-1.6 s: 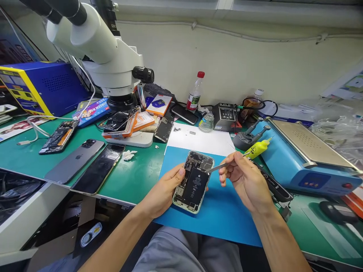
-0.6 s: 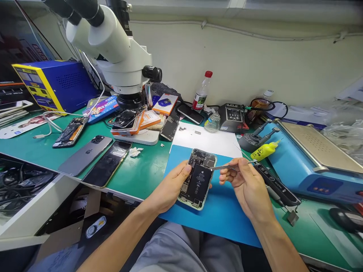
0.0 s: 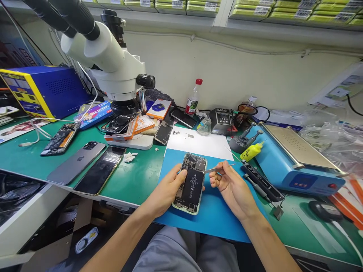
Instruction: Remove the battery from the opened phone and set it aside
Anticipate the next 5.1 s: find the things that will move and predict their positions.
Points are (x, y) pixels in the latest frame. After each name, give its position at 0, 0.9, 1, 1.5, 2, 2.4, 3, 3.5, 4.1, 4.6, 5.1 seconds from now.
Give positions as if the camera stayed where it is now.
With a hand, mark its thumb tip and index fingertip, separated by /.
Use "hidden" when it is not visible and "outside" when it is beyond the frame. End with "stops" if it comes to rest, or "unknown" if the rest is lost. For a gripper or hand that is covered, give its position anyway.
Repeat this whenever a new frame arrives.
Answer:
black phone battery: (193, 187) (193, 184) (193, 184) (193, 184) (193, 184) (193, 185) (197, 191) (197, 194) (194, 187) stops
metal tweezers: (219, 168) (218, 171) (218, 171) (217, 172) (216, 172) (217, 172) (216, 173) (214, 175) (243, 182) (230, 180) (230, 180)
left hand: (189, 168)/(195, 167) (186, 170)/(192, 175) (186, 171)/(191, 176) (187, 171)/(193, 169) (188, 171)/(193, 170) (190, 170)/(194, 171) (193, 176)/(200, 176) (197, 178)/(200, 176) (190, 168)/(198, 170) (191, 169)/(197, 167) (192, 173)/(200, 171)
right hand: (223, 161)/(217, 168) (226, 164)/(216, 171) (226, 165)/(215, 172) (225, 164)/(217, 172) (224, 164)/(216, 172) (223, 164)/(216, 172) (219, 165)/(214, 171) (217, 163)/(213, 171) (240, 158)/(240, 175) (207, 185)/(206, 167) (195, 185)/(194, 175)

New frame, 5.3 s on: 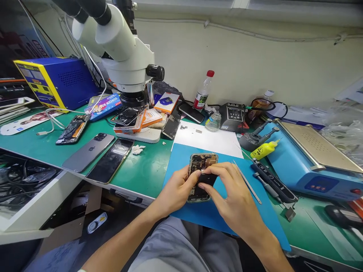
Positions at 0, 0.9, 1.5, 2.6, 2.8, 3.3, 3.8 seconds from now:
black phone battery: (206, 181) (208, 182) (208, 187) (213, 202) (212, 204) (209, 214) (208, 216)
left hand: (201, 169)/(207, 172) (200, 168)/(209, 172) (198, 167)/(203, 177) (194, 164)/(203, 162) (194, 164)/(203, 161) (194, 164)/(203, 161) (204, 174)/(204, 161)
right hand: (203, 180)/(203, 172) (204, 184)/(205, 179) (205, 188)/(205, 185) (216, 206)/(216, 195) (214, 207)/(211, 193) (211, 212)/(202, 206) (213, 212)/(203, 201)

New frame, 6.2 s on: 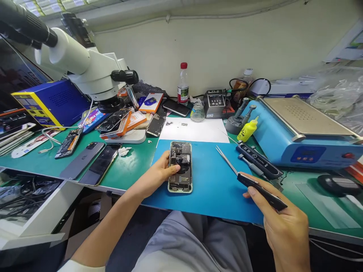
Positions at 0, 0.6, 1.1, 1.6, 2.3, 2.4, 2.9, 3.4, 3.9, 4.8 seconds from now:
opened white-framed phone: (180, 166) (188, 168) (185, 167) stops
black phone battery: (261, 192) (258, 194) (210, 222) (183, 206) (166, 212) (164, 211) (164, 222) (177, 215) (177, 216) (182, 219)
left hand: (184, 163)/(183, 153) (196, 155)/(198, 155) (188, 214)/(195, 185) (175, 224)/(177, 190) (145, 213)/(153, 208) (144, 214)/(152, 209) (149, 222)/(158, 219) (161, 214)/(171, 213) (157, 208)/(170, 212) (165, 222)/(175, 222)
right hand: (248, 188)/(248, 178) (247, 189)/(245, 178) (219, 219)/(207, 211) (189, 203)/(185, 204) (183, 215)/(172, 206) (184, 222)/(172, 208) (176, 233)/(173, 231) (189, 219)/(188, 224) (192, 225)/(184, 212) (204, 217)/(198, 217)

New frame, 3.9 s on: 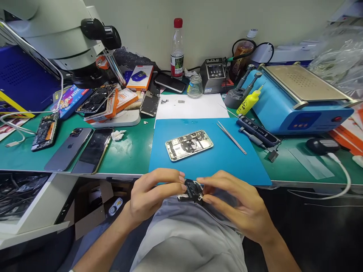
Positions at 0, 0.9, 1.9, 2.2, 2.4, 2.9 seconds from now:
black phone battery: (193, 190) (198, 193) (193, 183) (197, 183) (192, 184) (167, 146)
left hand: (171, 186)/(185, 189) (180, 198)/(192, 196) (186, 186)/(187, 182) (197, 192)/(197, 169) (194, 188)/(193, 189) (171, 143)/(169, 146)
right hand: (206, 197)/(199, 186) (218, 188)/(213, 189) (214, 176)/(216, 174) (216, 174)/(215, 173) (217, 179)/(211, 181) (248, 123)/(250, 120)

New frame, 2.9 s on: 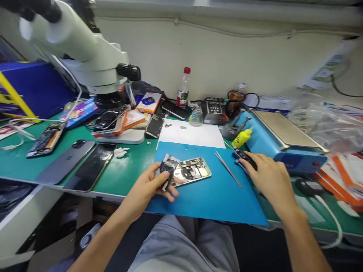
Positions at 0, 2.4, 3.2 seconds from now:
black phone battery: (167, 171) (160, 175) (162, 176)
black electric glue remover tool: (247, 159) hidden (226, 203)

